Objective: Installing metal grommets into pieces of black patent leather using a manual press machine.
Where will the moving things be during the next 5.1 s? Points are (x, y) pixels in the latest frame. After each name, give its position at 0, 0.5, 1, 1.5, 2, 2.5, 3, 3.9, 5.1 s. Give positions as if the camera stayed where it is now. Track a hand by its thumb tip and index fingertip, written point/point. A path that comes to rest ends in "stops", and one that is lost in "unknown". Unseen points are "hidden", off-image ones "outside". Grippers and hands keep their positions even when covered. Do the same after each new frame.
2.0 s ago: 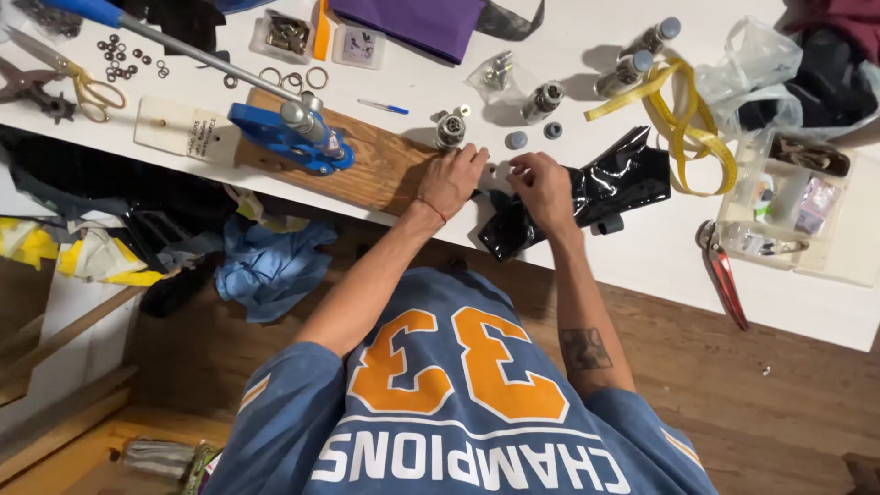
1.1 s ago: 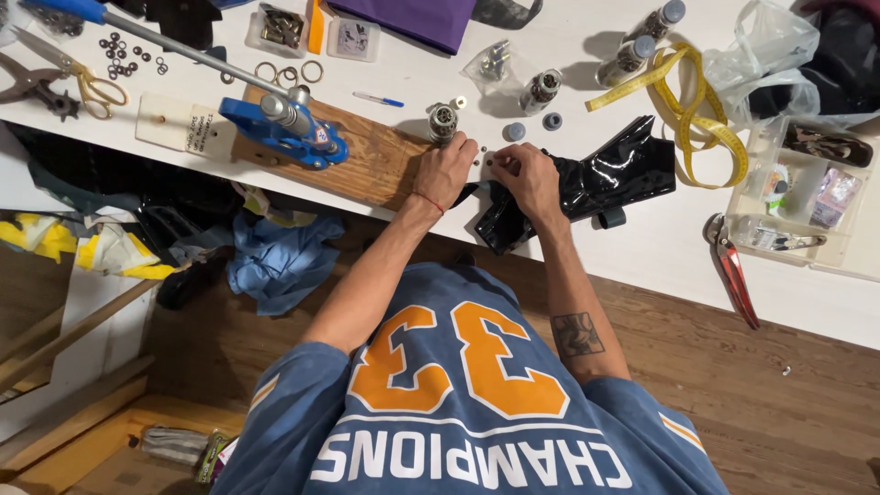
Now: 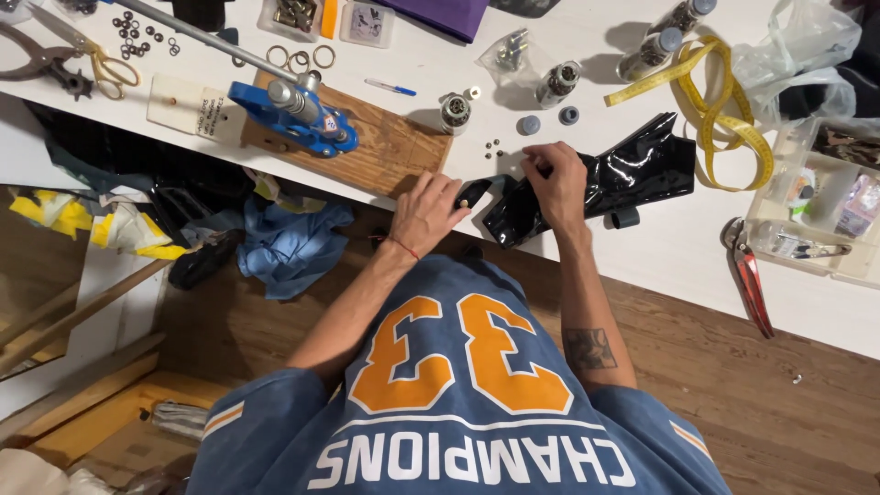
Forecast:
black patent leather piece: (577, 190) (577, 190) (575, 185) (598, 203) (618, 230) (650, 253) (632, 324) (587, 320) (550, 249)
left hand: (466, 211)/(457, 184) (469, 210)/(467, 198) (507, 243)/(523, 232) (513, 224)/(530, 209) (533, 255)/(553, 244) (564, 293)/(571, 285) (561, 258)/(564, 246) (555, 280)/(565, 259) (523, 314)/(526, 306)
right hand: (523, 164)/(526, 151) (521, 156)/(520, 150) (565, 226)/(568, 215) (519, 256)/(543, 235) (575, 268)/(580, 255) (579, 294)/(582, 276) (625, 271)/(640, 259) (571, 277)/(580, 268) (548, 315)/(571, 318)

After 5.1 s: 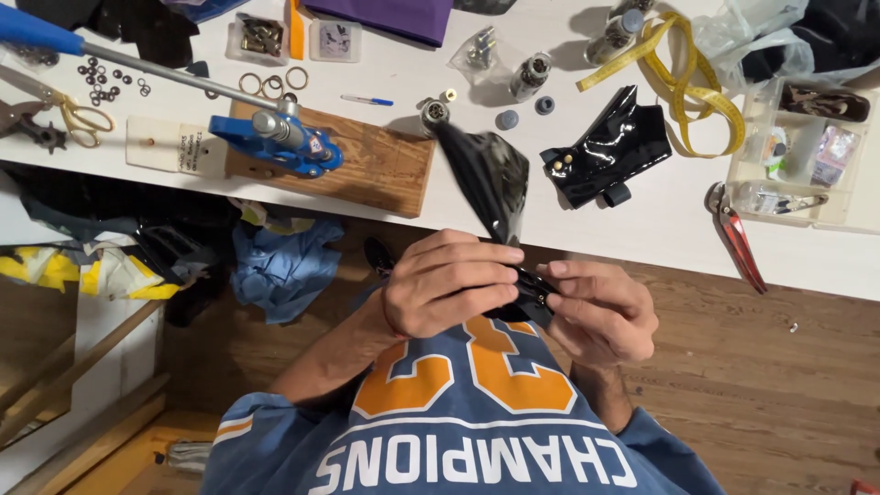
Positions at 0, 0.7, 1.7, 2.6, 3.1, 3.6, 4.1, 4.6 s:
black patent leather piece: (495, 206) (489, 328) (464, 258) (491, 255) (489, 255) (489, 276) (492, 286) (487, 301)
small metal grommet: (472, 155) (472, 155) (499, 208) hidden hidden hidden hidden hidden
left hand: (510, 294)/(512, 285) (484, 309)/(481, 293) (449, 231)/(442, 222) (476, 232)/(471, 220) (475, 231)/(474, 222) (483, 248)/(479, 237) (487, 272)/(482, 255) (493, 286)/(489, 266)
right hand: (538, 294)/(560, 294) (529, 296)/(540, 299) (515, 209)/(514, 202) (507, 231)/(511, 213) (515, 232)/(526, 229) (496, 248)/(506, 241) (497, 266)/(509, 253) (495, 276)/(511, 274)

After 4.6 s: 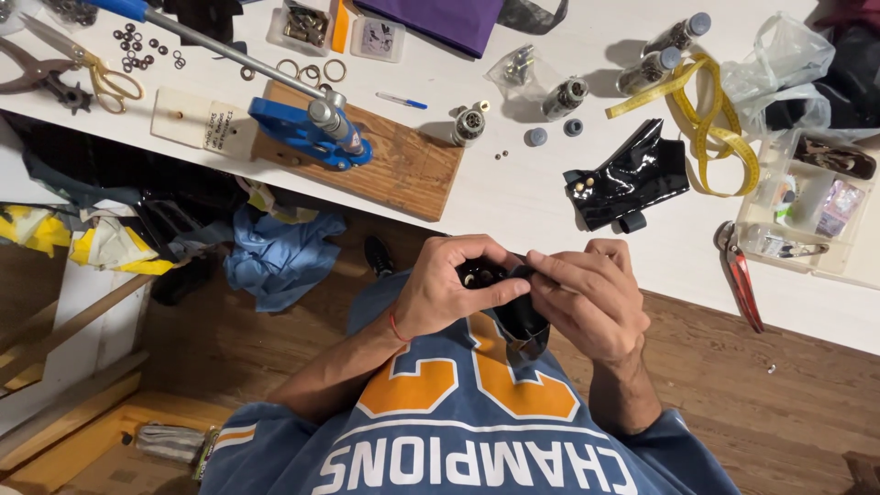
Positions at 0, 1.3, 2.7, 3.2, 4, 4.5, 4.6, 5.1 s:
black patent leather piece: (514, 305) (490, 268) (467, 245) (491, 264) (411, 257) (350, 245) (340, 248) (332, 227)
left hand: (521, 291)/(518, 271) (532, 340)/(540, 332) (504, 313)/(512, 307) (490, 296)/(472, 281) (380, 227)/(382, 228) (324, 211)/(331, 202) (319, 214)/(326, 207) (318, 168)/(314, 159)
right hand: (524, 282)/(541, 281) (554, 349)/(602, 368) (535, 324)/(566, 332) (486, 289)/(507, 287) (415, 241)/(411, 220) (343, 225)/(352, 219) (342, 221)/(349, 216) (349, 184)/(349, 191)

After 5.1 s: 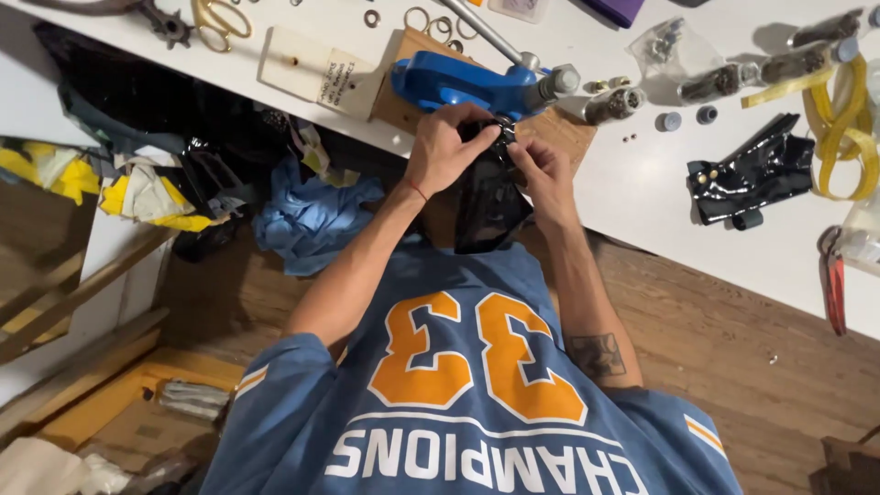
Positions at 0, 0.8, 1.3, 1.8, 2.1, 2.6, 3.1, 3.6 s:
small metal grommet: (626, 139) (626, 139) (626, 139) hidden hidden hidden (525, 110) (513, 113)
left hand: (495, 128)/(486, 119) (487, 112)/(478, 103) (494, 119)/(490, 109) (489, 121)/(488, 113) (497, 128)/(493, 112) stops
right hand: (512, 148)/(510, 157) (509, 129)/(504, 140) (560, 128)/(562, 128) (617, 140)/(622, 135) (615, 162)/(617, 154) (565, 226)/(564, 216) (527, 123)/(530, 114) (517, 119)/(521, 116)

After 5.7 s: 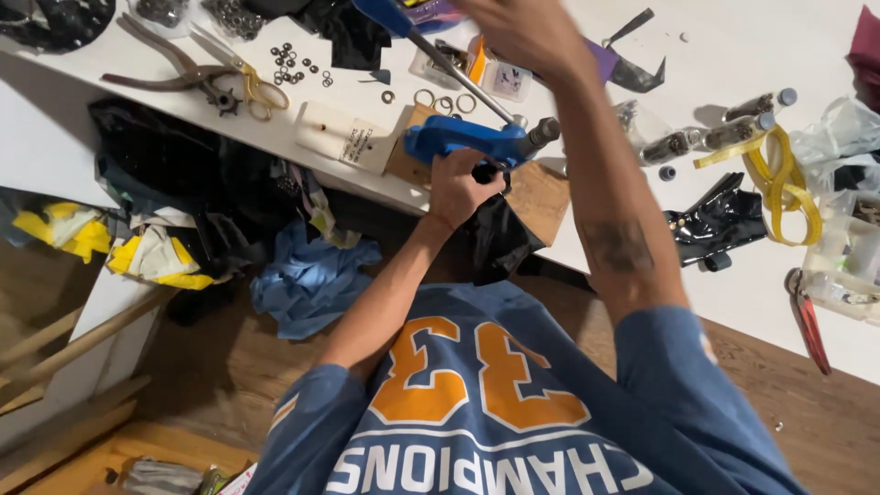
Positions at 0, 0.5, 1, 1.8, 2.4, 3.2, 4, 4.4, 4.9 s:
black patent leather piece: (500, 231) (503, 228) (511, 228) (524, 199) (521, 214) (496, 217) (511, 227) (527, 212) (533, 217)
blue-handled press lever: (443, 62) (484, 63) (541, 64) (618, 127) (555, 55) (441, 69) stops
left hand: (500, 175)/(493, 163) (504, 172)/(492, 163) (503, 174)/(489, 163) (507, 165)/(492, 149) (507, 173)/(497, 160) (485, 166)/(477, 159) (485, 191)/(483, 188) stops

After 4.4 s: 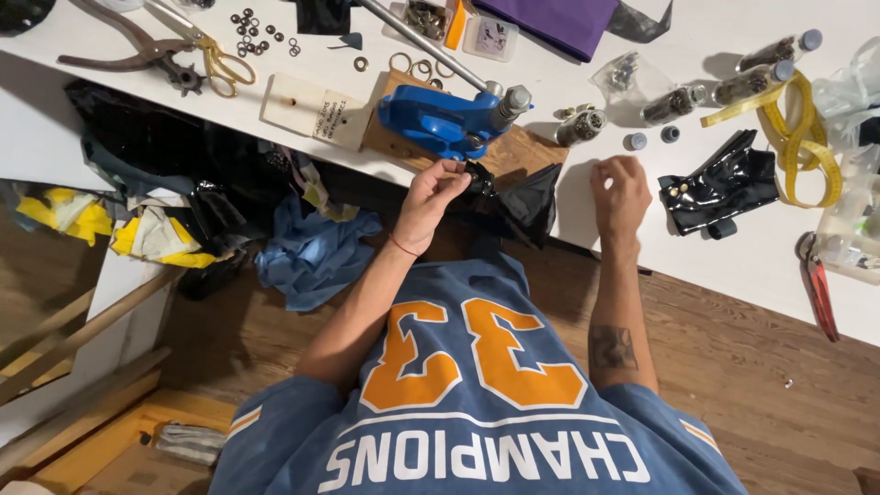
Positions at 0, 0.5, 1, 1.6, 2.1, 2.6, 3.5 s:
black patent leather piece: (512, 201) (519, 205) (525, 207) (508, 201) (489, 202) (470, 221) (484, 206)
small metal grommet: hidden hidden hidden (517, 201) (489, 194) hidden hidden
left hand: (466, 179)/(467, 176) (467, 183)/(468, 177) (473, 186)/(474, 181) (480, 188)/(479, 184) (473, 195)/(470, 183) (469, 205)/(458, 173) (469, 147)/(445, 127)
right hand: (596, 171)/(600, 168) (574, 233)/(577, 226) (570, 240)/(572, 236) (526, 211)/(535, 199) (494, 206)/(499, 191) (473, 220)/(480, 192) (489, 153)/(487, 159)

